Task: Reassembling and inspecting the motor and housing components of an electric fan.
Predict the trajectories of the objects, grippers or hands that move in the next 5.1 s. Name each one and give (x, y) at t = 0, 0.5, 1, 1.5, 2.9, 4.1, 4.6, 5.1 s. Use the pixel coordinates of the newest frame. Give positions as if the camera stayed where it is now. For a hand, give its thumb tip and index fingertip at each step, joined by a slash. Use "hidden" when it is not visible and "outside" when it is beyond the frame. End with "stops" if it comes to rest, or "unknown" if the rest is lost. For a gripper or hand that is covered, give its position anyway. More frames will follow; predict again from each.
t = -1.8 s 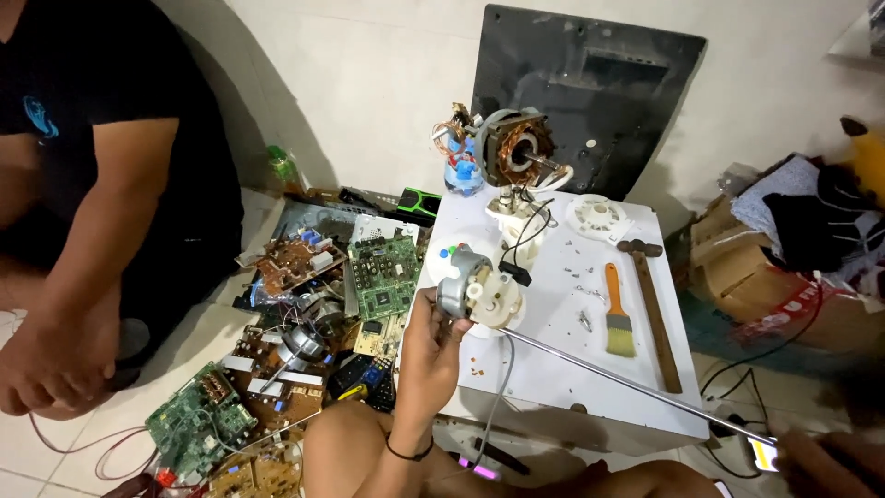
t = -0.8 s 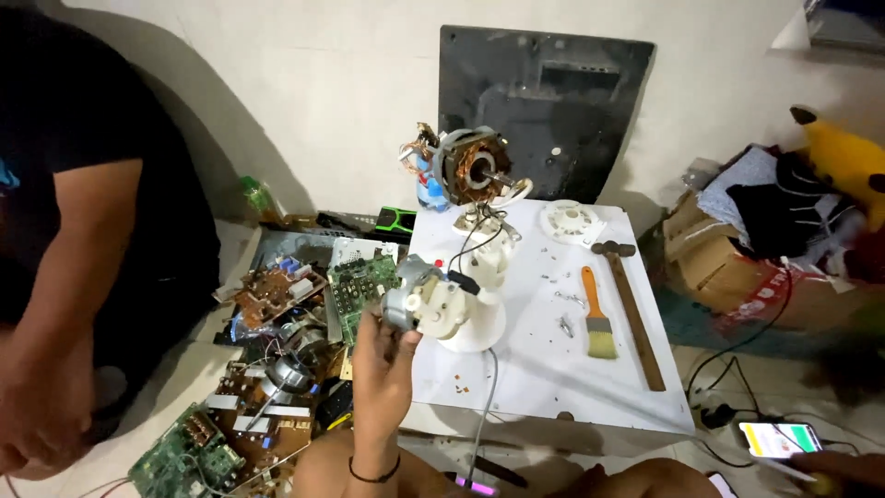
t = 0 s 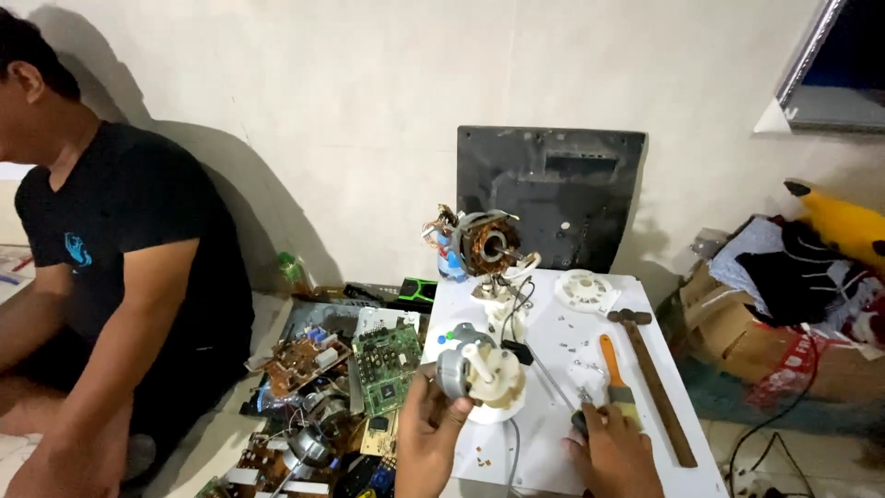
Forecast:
silver motor end cover with white gearbox: (477, 371) (545, 336) (561, 265) (533, 266) (557, 249) (527, 249) (520, 256) (500, 266)
fan motor with copper coils and shaft: (488, 242) (488, 242) (488, 242) (496, 249) (489, 249) (486, 247) (482, 252) (478, 261)
left hand: (470, 402)/(455, 367) (520, 368)/(520, 330) (445, 269)/(443, 244) (464, 239)/(474, 216) (473, 243)/(463, 211) (463, 246)/(461, 215) (454, 245)/(464, 214) (447, 250)/(464, 222)
right hand: (566, 433)/(582, 399) (550, 378)/(570, 315) (557, 292)/(588, 249) (523, 291)/(569, 258) (574, 252)/(576, 234) (521, 266)/(548, 238) (526, 272)/(547, 247) (503, 286)/(524, 253)

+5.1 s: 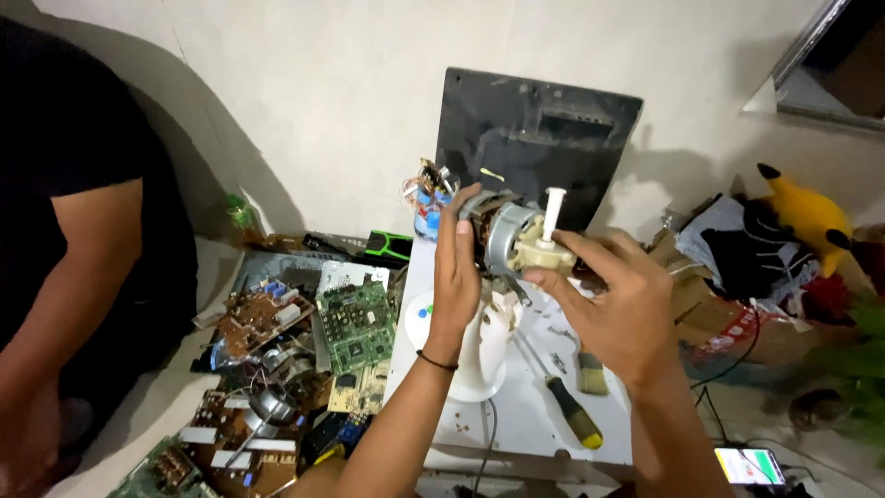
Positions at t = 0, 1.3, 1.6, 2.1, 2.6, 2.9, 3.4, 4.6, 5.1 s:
silver motor end cover with white gearbox: (527, 243) (502, 264) (495, 265) (490, 284) (516, 360) (530, 383) (519, 365) (481, 280) (477, 285)
fan motor with copper coils and shaft: (485, 228) (491, 215) (494, 217) (487, 230) (503, 288) (518, 304) (504, 288) (478, 231) (484, 234)
left hand: (461, 219)/(479, 185) (457, 221)/(490, 197) (456, 223)/(493, 191) (459, 246)/(485, 201) (475, 319)/(491, 250) (491, 346)/(507, 266) (480, 329)/(493, 255) (457, 245)/(464, 204) (476, 249)/(463, 200)
right hand: (529, 267)/(555, 230) (546, 316)/(535, 279) (515, 311)/(511, 284) (506, 329)/(502, 305) (525, 410)/(526, 394) (540, 427)/(553, 401) (533, 417)/(543, 387) (550, 303)/(551, 296) (550, 332)/(542, 312)

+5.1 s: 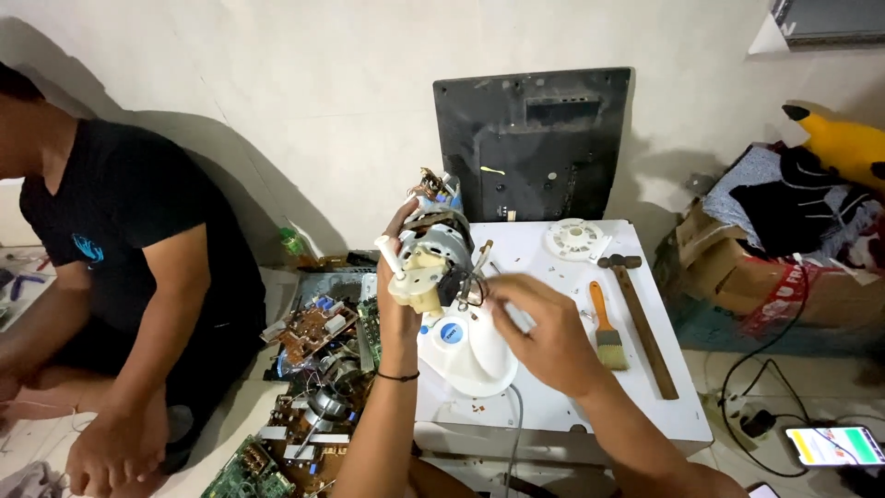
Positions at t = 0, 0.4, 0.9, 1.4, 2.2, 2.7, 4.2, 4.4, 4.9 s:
silver motor end cover with white gearbox: (430, 270) (424, 273) (427, 272) (420, 275) (388, 315) (412, 319) (401, 326) (396, 318) (405, 315)
left hand: (419, 239)/(411, 199) (370, 253)/(391, 234) (464, 300)/(394, 236) (452, 295)/(397, 246) (418, 327)/(359, 299) (433, 338)/(376, 311) (434, 343)/(380, 300) (408, 339)/(381, 299) (427, 341)/(387, 302)
right hand: (490, 303)/(478, 285) (482, 273)/(471, 260) (488, 269)/(472, 267) (479, 273)/(469, 267) (482, 274)/(472, 266) (452, 297)/(456, 239) (476, 292)/(467, 241) (474, 290)/(471, 243) (430, 380)/(444, 287)

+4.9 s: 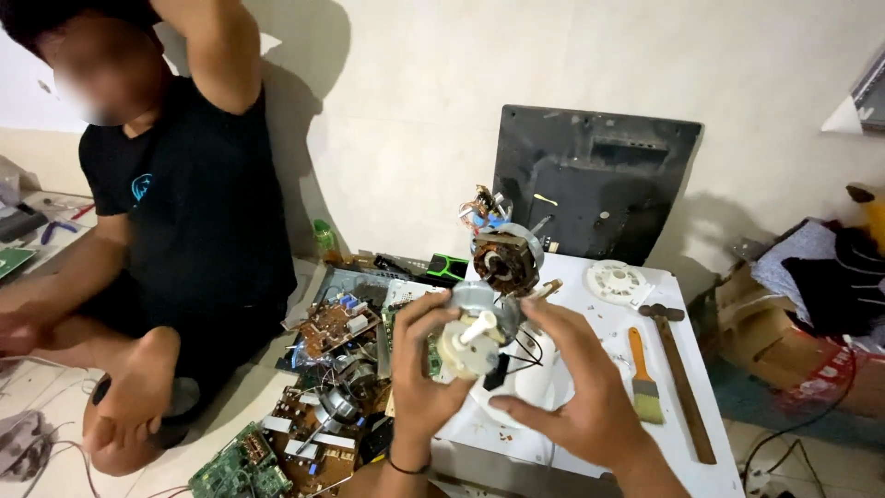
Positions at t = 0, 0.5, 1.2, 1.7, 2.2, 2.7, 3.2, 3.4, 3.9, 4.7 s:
silver motor end cover with white gearbox: (476, 332) (582, 376) (622, 366) (643, 348) (648, 345) (648, 351) (498, 403) (485, 388) (475, 367) (484, 354)
fan motor with copper coils and shaft: (506, 259) (506, 259) (514, 257) (525, 256) (530, 256) (526, 257) (522, 258) (522, 258) (518, 259) (513, 267)
left hand: (491, 363)/(459, 315) (566, 417)/(555, 379) (497, 284)/(487, 248) (525, 288)/(497, 242) (543, 291)/(501, 247) (497, 285)/(490, 252) (503, 416)/(499, 356) (480, 391)/(482, 357) (483, 378)/(472, 311) (502, 369)/(478, 274)
right hand: (493, 405)/(526, 311) (544, 415)/(601, 322) (615, 390)/(626, 319) (629, 372)/(649, 306) (612, 380)/(677, 299) (607, 393)/(670, 299) (517, 420)/(500, 366) (524, 442)/(518, 352) (493, 290)/(522, 226) (493, 296)/(534, 228)

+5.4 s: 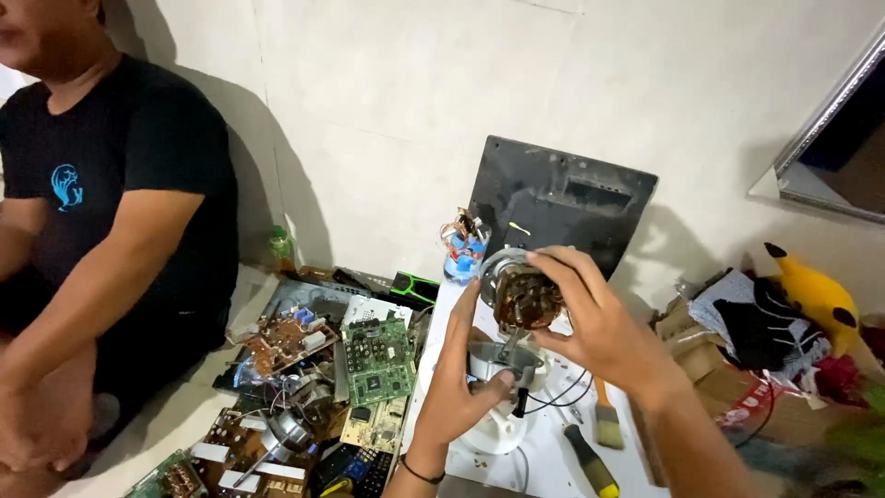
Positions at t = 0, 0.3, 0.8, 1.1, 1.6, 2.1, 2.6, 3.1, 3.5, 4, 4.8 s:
silver motor end cover with white gearbox: (503, 369) (504, 369) (520, 373) (520, 372) (526, 373) (532, 373) (537, 373) (528, 364) stops
fan motor with copper coils and shaft: (523, 290) (520, 290) (526, 288) (530, 288) (527, 282) (536, 285) (539, 282) stops
left hand: (512, 374)/(479, 285) (513, 375)/(477, 286) (528, 380)/(490, 292) (529, 377)/(504, 288) (536, 378)/(508, 284) (539, 381)/(509, 284) (547, 377)/(514, 282) (538, 359)/(505, 273) (542, 371)/(505, 286) (538, 379)/(524, 290) (537, 380)/(515, 283)
right hand: (536, 336)/(526, 264) (554, 329)/(510, 278) (582, 291)/(511, 266) (572, 306)/(520, 263) (566, 309)/(560, 256) (566, 315)/(559, 271) (562, 313)/(566, 269) (565, 300)/(580, 261) (565, 296)/(575, 265) (557, 302)/(563, 273) (571, 307)/(596, 270)

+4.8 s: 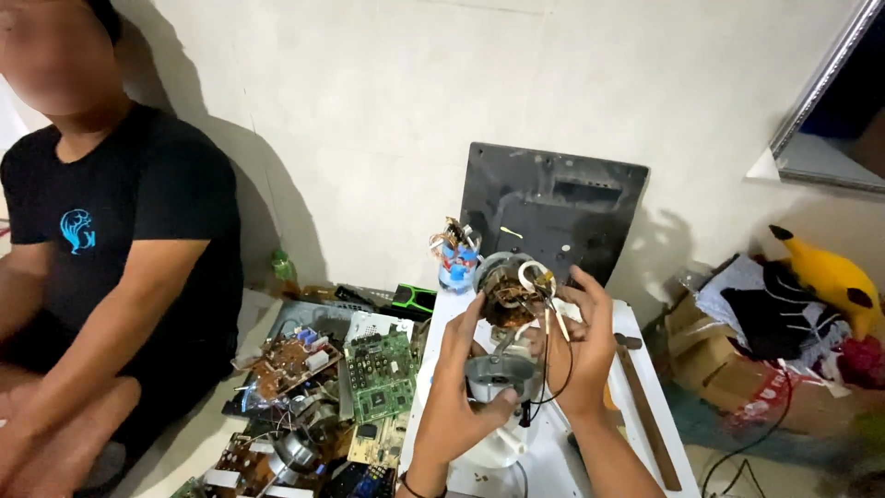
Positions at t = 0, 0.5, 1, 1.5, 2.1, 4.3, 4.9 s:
silver motor end cover with white gearbox: (501, 383) (504, 381) (503, 382) (497, 385) (493, 412) hidden (329, 412)
fan motor with copper coils and shaft: (510, 289) (508, 292) (505, 296) (501, 298) (496, 304) hidden (196, 302)
left hand: (510, 396)/(483, 297) (510, 400)/(478, 295) (510, 398)/(475, 296) (505, 396)/(476, 298) (515, 436)/(462, 351) unknown
right hand: (547, 316)/(571, 277) (555, 301)/(557, 296) (533, 325)/(542, 278) (523, 325)/(527, 290) (530, 335)/(523, 283) (103, 410)/(80, 403) (228, 308)/(204, 303)

